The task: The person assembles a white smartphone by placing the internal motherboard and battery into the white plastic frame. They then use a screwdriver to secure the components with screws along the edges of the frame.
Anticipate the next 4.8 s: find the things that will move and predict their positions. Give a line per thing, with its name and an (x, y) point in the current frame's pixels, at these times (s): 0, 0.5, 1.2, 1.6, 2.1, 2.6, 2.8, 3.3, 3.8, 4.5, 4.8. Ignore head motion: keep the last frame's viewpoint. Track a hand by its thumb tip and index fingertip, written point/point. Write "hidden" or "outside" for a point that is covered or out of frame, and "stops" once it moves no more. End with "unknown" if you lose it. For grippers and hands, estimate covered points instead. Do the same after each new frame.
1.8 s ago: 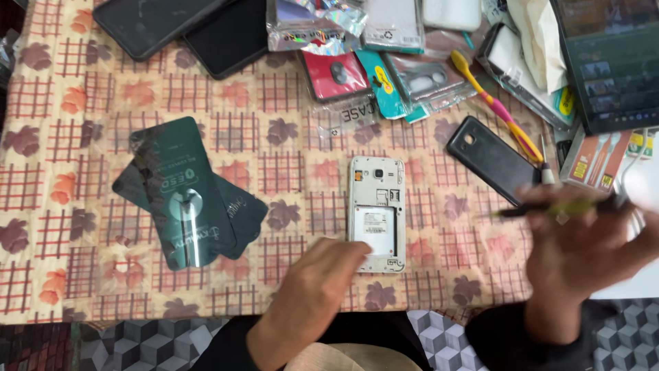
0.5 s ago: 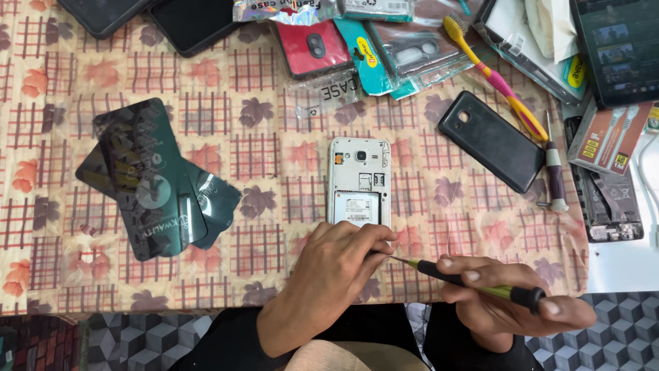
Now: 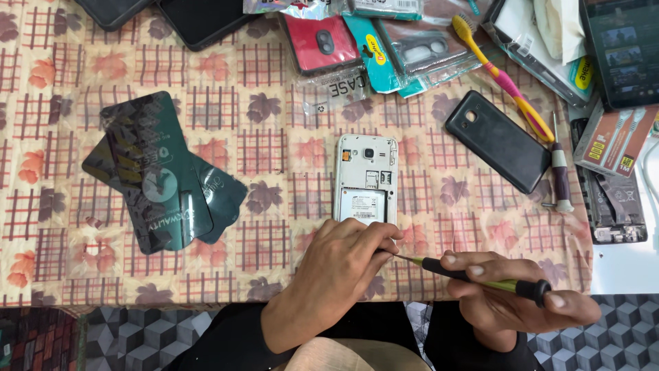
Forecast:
black and green precision screwdriver: (477, 278) (477, 285) (491, 297) (486, 298) (487, 284) (476, 278) (472, 277) (471, 277) (451, 262) (455, 265) (450, 274)
left hand: (393, 257)/(394, 235) (392, 255)/(389, 239) (388, 259)/(387, 242) (387, 262)/(388, 242) (385, 262)/(370, 211) (383, 256)/(350, 185) (384, 257)/(351, 187) (387, 259)/(354, 187) (388, 264)/(358, 190) (380, 251)/(372, 221) (381, 275)/(377, 251)
right hand: (457, 285)/(542, 291) (512, 316)/(528, 290) (557, 336)/(570, 329) (571, 326)/(545, 323) (587, 303)/(479, 273) (549, 297)/(467, 264) (548, 295)/(463, 263) (551, 295)/(464, 265) (424, 272)/(444, 249) (432, 303)/(464, 259) (414, 288)/(470, 274)

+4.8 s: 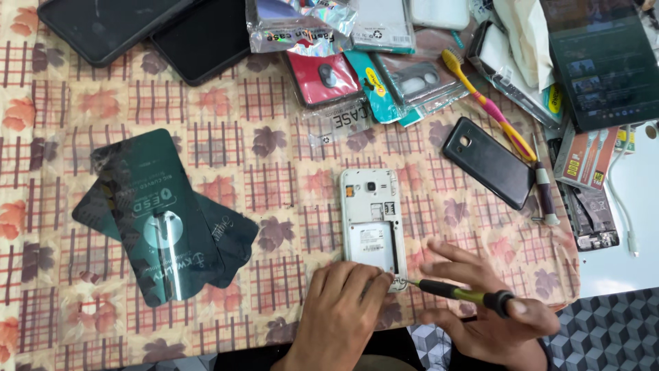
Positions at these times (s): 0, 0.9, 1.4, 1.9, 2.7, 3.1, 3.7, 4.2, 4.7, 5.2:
black and green precision screwdriver: (457, 294) (459, 304) (461, 293) (458, 303) (462, 303) (463, 289) (465, 286) (470, 296) (474, 299) (476, 302)
left hand: (390, 300)/(384, 276) (381, 300)/(384, 281) (392, 309)/(387, 285) (385, 306)/(387, 282) (395, 312)/(390, 289) (291, 212)/(304, 198) (292, 218)/(298, 207) (342, 185)/(344, 178) (335, 169)/(328, 175) (335, 174)/(331, 178)
right hand: (422, 310)/(480, 293) (438, 314)/(500, 311) (437, 305)/(497, 306) (443, 302)/(451, 287) (421, 306)/(490, 315) (437, 299)/(451, 287) (495, 309)/(465, 263) (451, 295)/(442, 276) (452, 295)/(446, 280) (449, 290)/(452, 280)

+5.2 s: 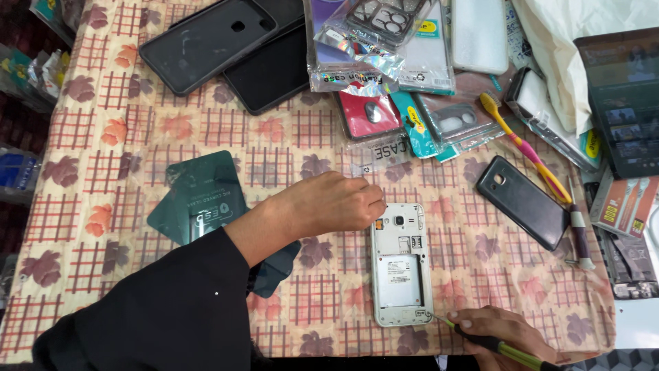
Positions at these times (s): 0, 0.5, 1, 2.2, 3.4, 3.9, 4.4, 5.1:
black and green precision screwdriver: (498, 346) (496, 344) (495, 343) (491, 351) (490, 353) (530, 292) (416, 182) (400, 186)
left hand: (363, 202)/(359, 205) (366, 208)/(377, 205) (375, 208)/(371, 203) (372, 207)/(365, 202) (375, 204)/(373, 200) (371, 216)/(379, 202) (366, 224)/(376, 199) (370, 226)/(377, 200)
right hand: (469, 330)/(473, 320) (464, 329)/(468, 319) (464, 326)/(469, 317) (458, 332)/(467, 324) (455, 337)/(471, 329) (473, 297)/(466, 269) (397, 202)/(441, 166) (383, 210)/(424, 176)

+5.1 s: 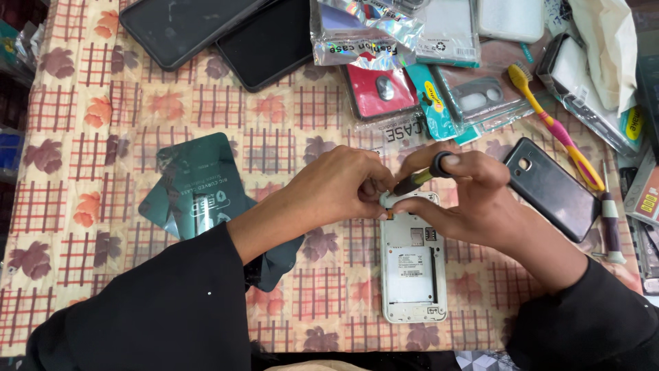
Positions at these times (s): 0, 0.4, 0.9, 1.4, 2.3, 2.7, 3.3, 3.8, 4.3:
black and green precision screwdriver: (418, 178) (424, 179) (425, 188) (423, 174) (441, 193) (466, 215) (491, 211) (481, 210) (468, 212)
left hand: (383, 219)/(391, 189) (337, 194)/(343, 186) (329, 214)/(336, 210) (329, 215)/(331, 215) (367, 197)/(358, 189) (399, 208)/(388, 194) (398, 221)/(394, 195) (397, 221)/(396, 193) (390, 220)/(400, 194)
right hand: (398, 203)/(447, 170) (411, 198)/(453, 176) (396, 201)/(454, 170) (403, 200)/(448, 168) (403, 202)/(476, 187) (536, 216)/(435, 216) (502, 228)/(448, 199) (561, 209)/(450, 214) (541, 209)/(442, 216)

